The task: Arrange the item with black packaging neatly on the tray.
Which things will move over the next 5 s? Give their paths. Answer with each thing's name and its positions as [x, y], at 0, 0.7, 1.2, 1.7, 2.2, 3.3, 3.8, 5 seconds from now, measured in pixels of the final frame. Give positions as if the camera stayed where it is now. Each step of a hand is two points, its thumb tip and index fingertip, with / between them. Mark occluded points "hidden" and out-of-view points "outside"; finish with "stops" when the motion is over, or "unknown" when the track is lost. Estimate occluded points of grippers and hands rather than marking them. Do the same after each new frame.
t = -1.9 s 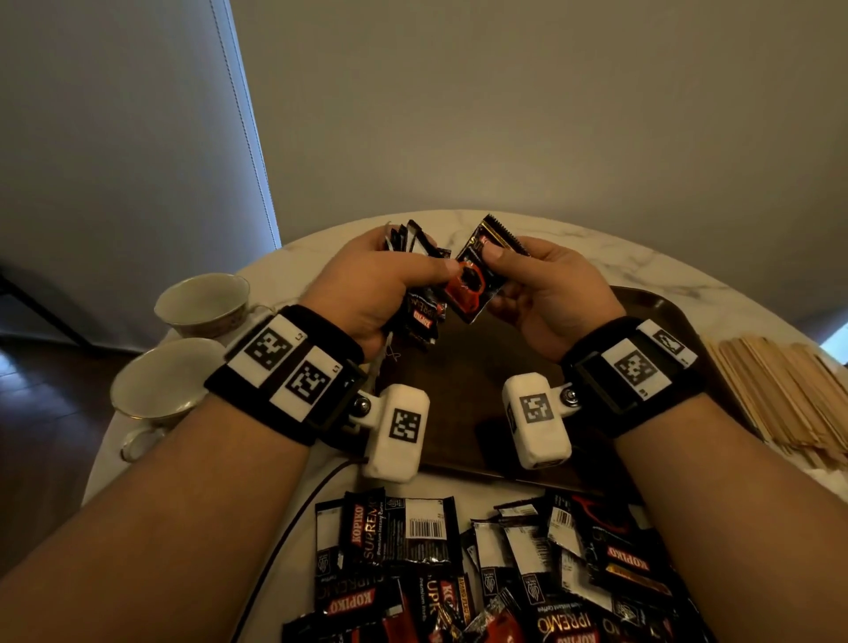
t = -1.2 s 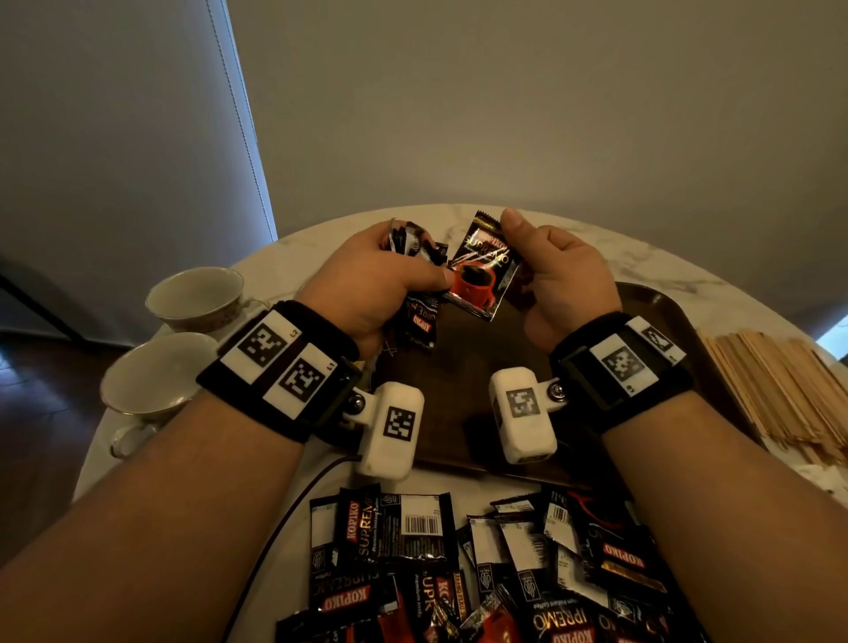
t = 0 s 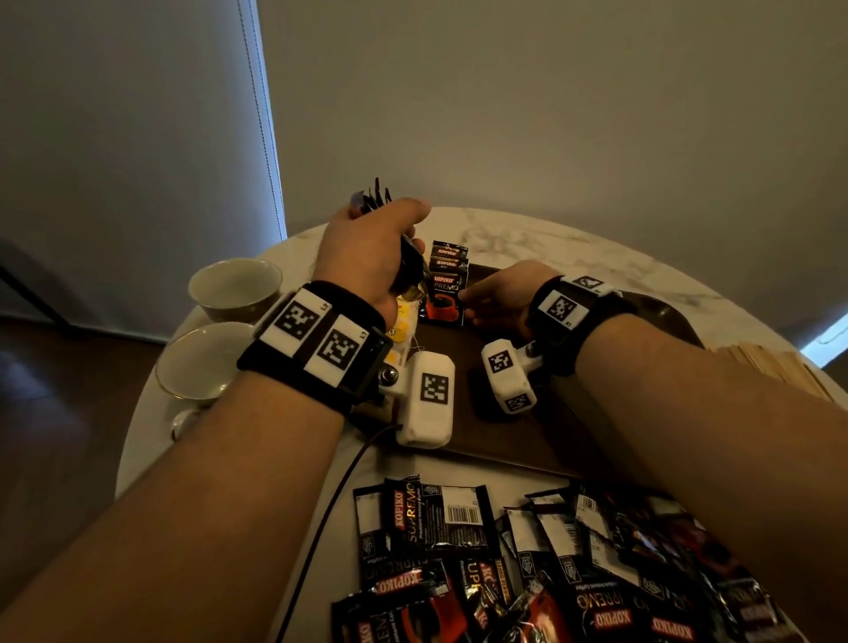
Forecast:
bunch of black coffee sachets: [395, 241] [437, 273] [436, 277] [449, 284] [451, 284] [398, 251] [403, 251] [410, 268]
black Kopiko coffee sachet: hidden hidden [505, 276] [515, 267] [507, 267] [449, 311] [444, 319] [444, 319]
left hand: [425, 207]/[396, 207] [451, 218]/[451, 240] [453, 240]/[453, 248] [484, 266]/[477, 245] [490, 279]/[481, 248] [416, 218]/[397, 216] [417, 215]/[399, 216] [435, 256]/[434, 247]
right hand: [462, 297]/[466, 299] [477, 256]/[474, 259] [500, 275]/[499, 261] [511, 270]/[506, 261] [533, 243]/[516, 249] [470, 313]/[473, 308] [470, 298]/[471, 308] [530, 266]/[518, 251]

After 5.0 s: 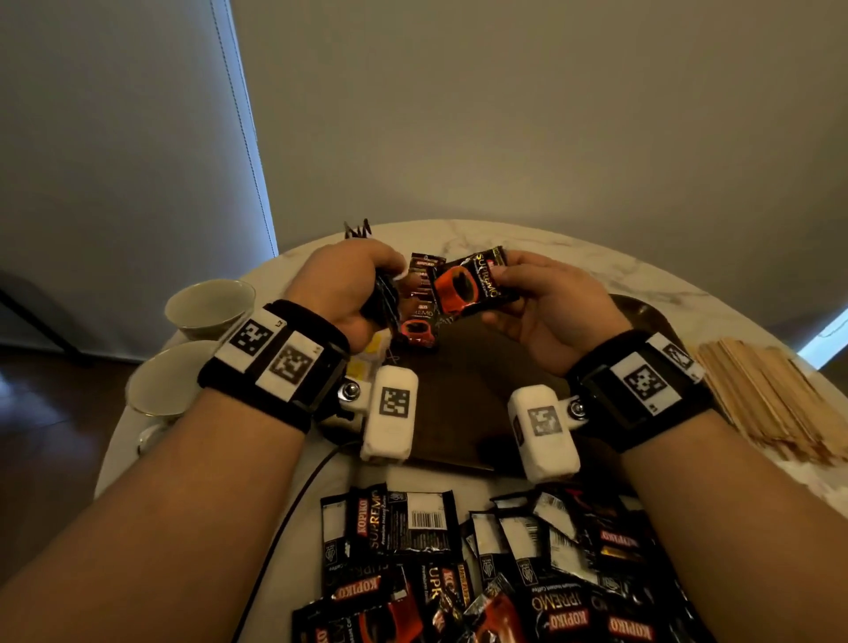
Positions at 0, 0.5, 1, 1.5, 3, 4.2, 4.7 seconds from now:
bunch of black coffee sachets: [376, 281] [390, 302] [396, 296] [349, 283] [354, 287] stops
black Kopiko coffee sachet: [470, 282] [452, 288] [449, 294] [432, 282] [390, 349] stops
left hand: [399, 268]/[399, 260] [427, 295]/[420, 263] [437, 310]/[430, 276] [379, 238]/[366, 243] [378, 242]/[367, 247] stops
right hand: [492, 273]/[481, 259] [462, 292]/[462, 280] [477, 268]/[476, 266] [464, 287]/[463, 275] [429, 348]/[432, 350] [436, 342]/[435, 346] [427, 346]/[430, 352]

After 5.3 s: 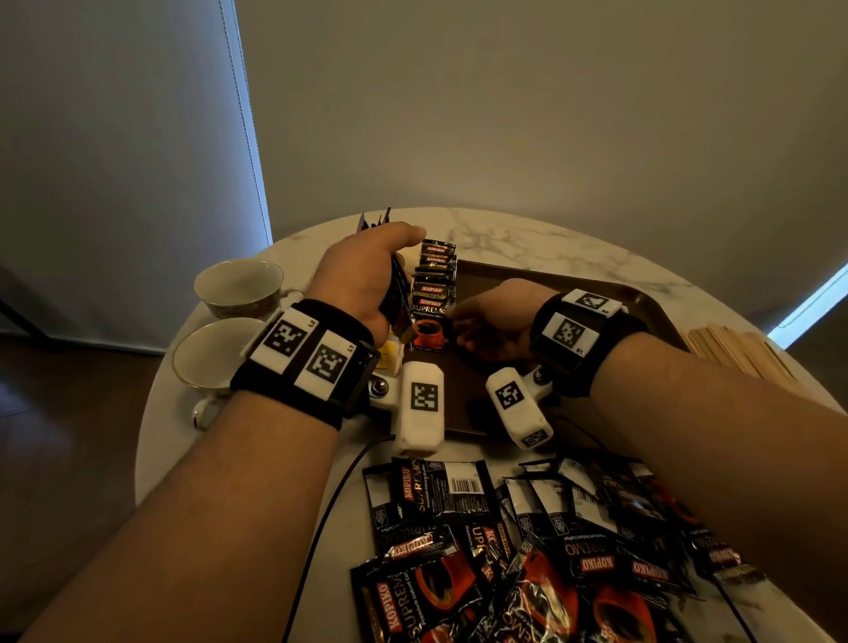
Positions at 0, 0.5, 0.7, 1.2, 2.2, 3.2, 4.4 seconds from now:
bunch of black coffee sachets: [394, 273] [426, 281] [438, 280] [427, 269] [432, 265] [388, 251] [410, 268]
black Kopiko coffee sachet: hidden hidden hidden [486, 285] [500, 253] [462, 292] [431, 340]
left hand: [420, 234]/[407, 241] [432, 224]/[451, 255] [459, 266]/[455, 265] [445, 260]/[433, 253] [456, 251]/[443, 250] [406, 238]/[381, 219] [456, 240]/[432, 237]
right hand: [447, 315]/[453, 327] [442, 311]/[439, 273] [446, 303]/[451, 272] [461, 292]/[493, 287] [489, 249]/[477, 246] [480, 302]/[477, 292] [467, 277]/[466, 273]

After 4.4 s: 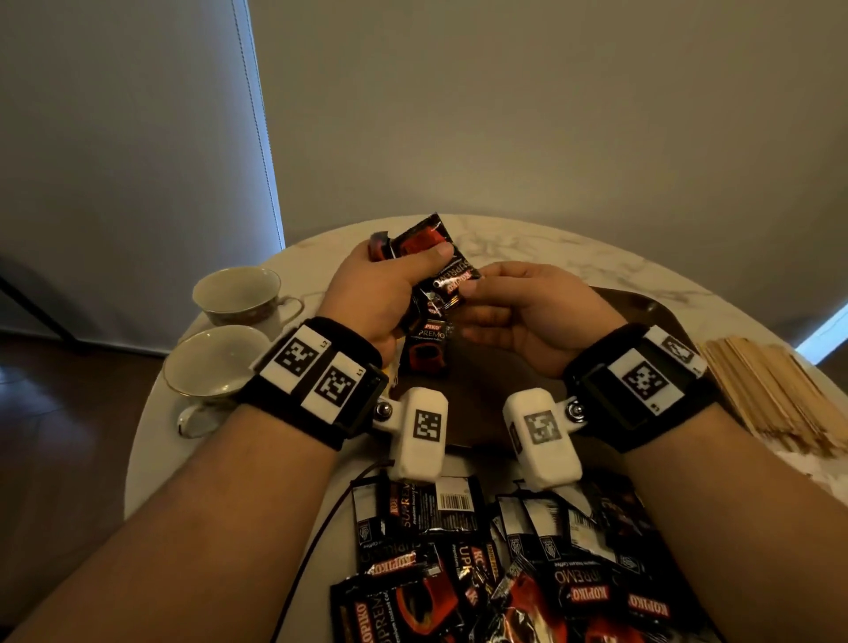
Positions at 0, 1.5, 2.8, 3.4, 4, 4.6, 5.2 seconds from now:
bunch of black coffee sachets: [405, 276] [387, 273] stops
black Kopiko coffee sachet: [440, 269] [459, 288] [426, 366] stops
left hand: [451, 248]/[429, 245] [425, 251]/[405, 244] [411, 245]/[404, 251] [398, 236]/[391, 244] [396, 233]/[388, 241] [396, 236]/[390, 244] [399, 244]/[392, 252]
right hand: [462, 286]/[462, 281] [487, 290]/[487, 284] [468, 327]/[468, 328] [458, 359]/[456, 362] [454, 360]/[452, 363] [453, 358]/[451, 361] [447, 348]/[451, 356]

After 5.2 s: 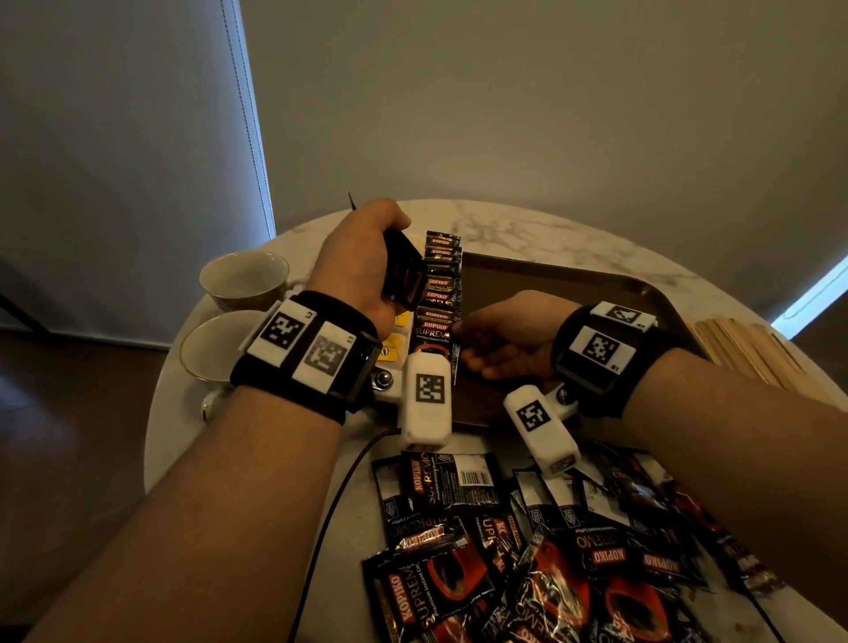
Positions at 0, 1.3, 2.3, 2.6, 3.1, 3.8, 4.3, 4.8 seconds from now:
bunch of black coffee sachets: [401, 262] [406, 256] [370, 311] [366, 310] [378, 312] [389, 316] [395, 312] [365, 302]
black Kopiko coffee sachet: [435, 347] [453, 354] hidden hidden hidden hidden hidden hidden
black Kopiko coffee sachet: hidden [504, 254] [434, 368] [431, 371] stops
black Kopiko coffee sachet: hidden hidden hidden hidden hidden [443, 245] [457, 254] [455, 336]
left hand: [412, 227]/[405, 235] [469, 237]/[460, 252] [407, 251]/[393, 269] [401, 247]/[392, 265] [393, 268]/[395, 273] [414, 285]/[414, 267] [430, 286]/[426, 267] [380, 252]/[372, 249]
right hand: [456, 331]/[459, 339] [504, 226]/[501, 214] [460, 353]/[463, 348] [459, 334]/[465, 337] [461, 318]/[457, 318] [470, 238]/[474, 234] [480, 222]/[485, 220] [478, 310]/[477, 305]

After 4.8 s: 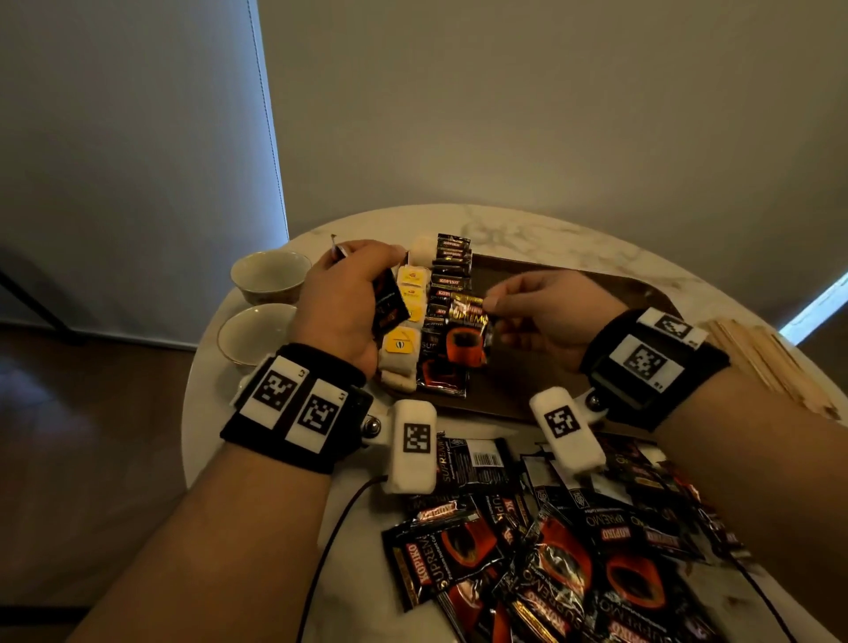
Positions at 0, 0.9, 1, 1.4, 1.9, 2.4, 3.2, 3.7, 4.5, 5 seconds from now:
bunch of black coffee sachets: [384, 297] [393, 303] [395, 303] [393, 304] [393, 305] [394, 306] [398, 308] [399, 310] [414, 297] [449, 258]
black Kopiko coffee sachet: [466, 330] [448, 368] [442, 367] stops
left hand: [399, 250]/[391, 248] [413, 253]/[405, 261] [414, 252]/[406, 259] [412, 252]/[403, 258] [410, 255]/[402, 262] [411, 259]/[405, 266] [415, 258]/[407, 265] [417, 263]/[411, 265] [432, 263]/[432, 275] [475, 212]/[471, 227]
right hand: [488, 307]/[487, 302] [472, 357]/[477, 361] [469, 360]/[468, 364] [474, 361]/[471, 364] [482, 344]/[478, 348] [487, 309]/[483, 310] [491, 281]/[488, 280] [487, 267]/[478, 267] [493, 227]/[484, 235] [497, 249]/[494, 242]

